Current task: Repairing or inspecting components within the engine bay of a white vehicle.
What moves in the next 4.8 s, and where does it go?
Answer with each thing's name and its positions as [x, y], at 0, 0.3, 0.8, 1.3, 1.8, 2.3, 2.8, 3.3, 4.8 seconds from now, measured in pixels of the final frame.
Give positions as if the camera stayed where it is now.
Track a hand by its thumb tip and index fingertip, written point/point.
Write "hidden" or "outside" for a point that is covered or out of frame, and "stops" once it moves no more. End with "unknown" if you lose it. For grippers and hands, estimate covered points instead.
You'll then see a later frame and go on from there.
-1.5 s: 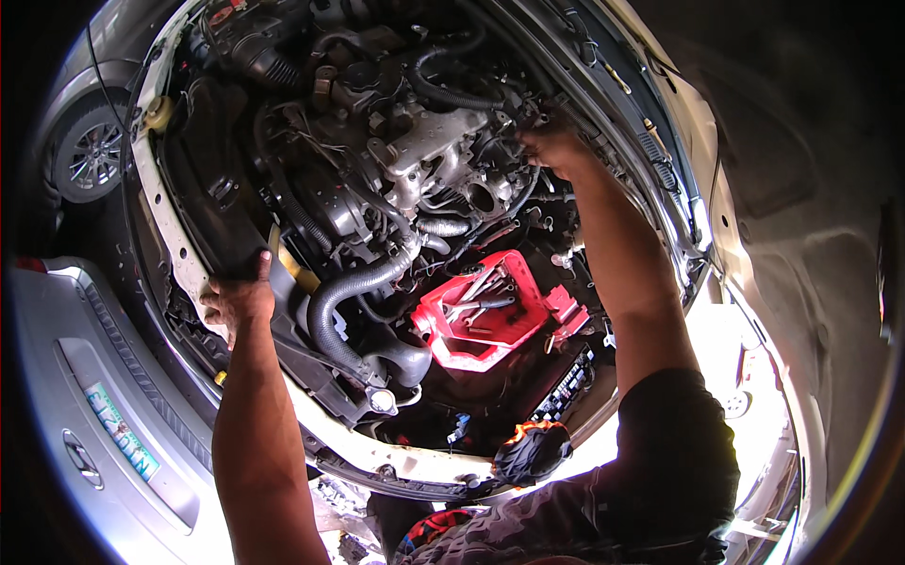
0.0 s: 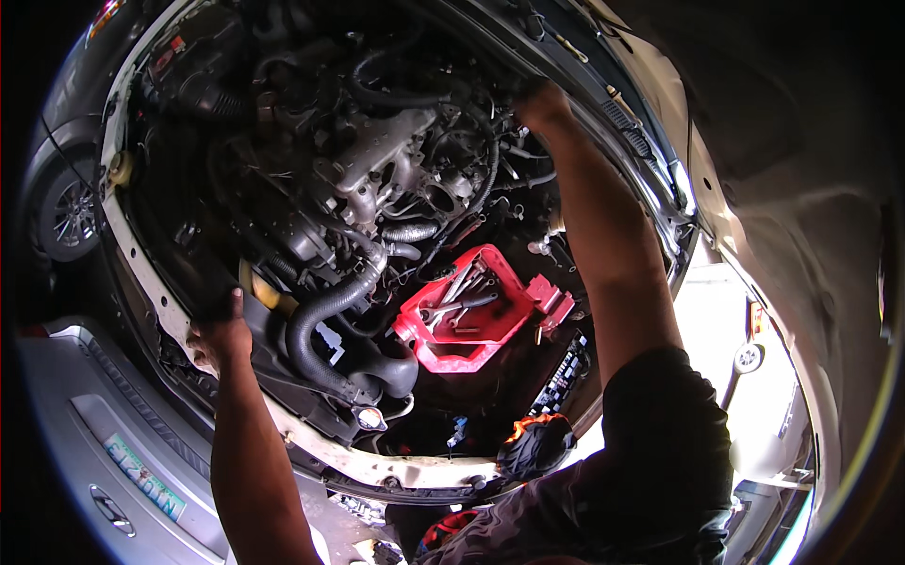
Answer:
right hand: [518, 104]/[517, 99] [518, 114]/[516, 106] [515, 106]/[505, 82] [517, 104]/[515, 96] [513, 103]/[513, 97] [512, 104]/[514, 98] [512, 104]/[512, 89] [510, 101]/[514, 97] [494, 108]/[493, 113]

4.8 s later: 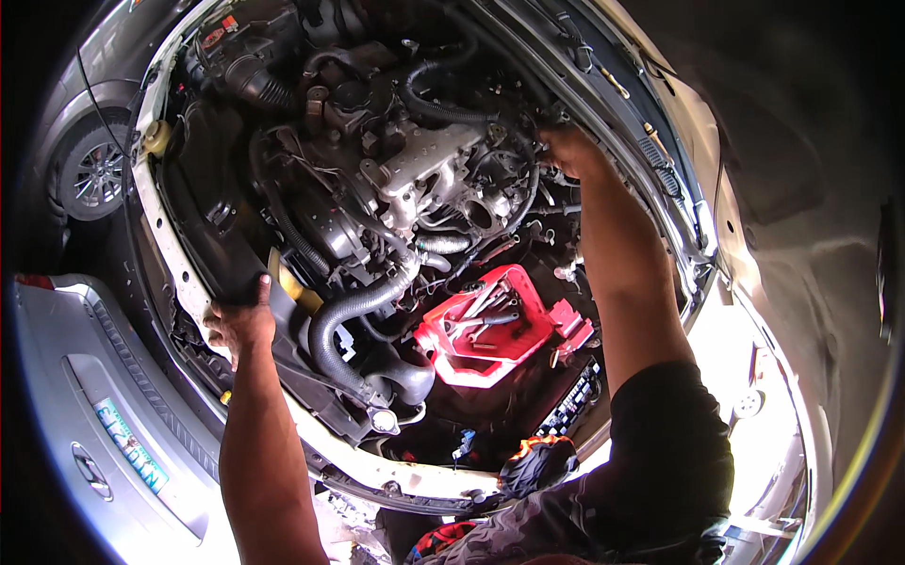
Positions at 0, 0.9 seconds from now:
right hand: [538, 132]/[537, 136] [512, 313]/[509, 307]

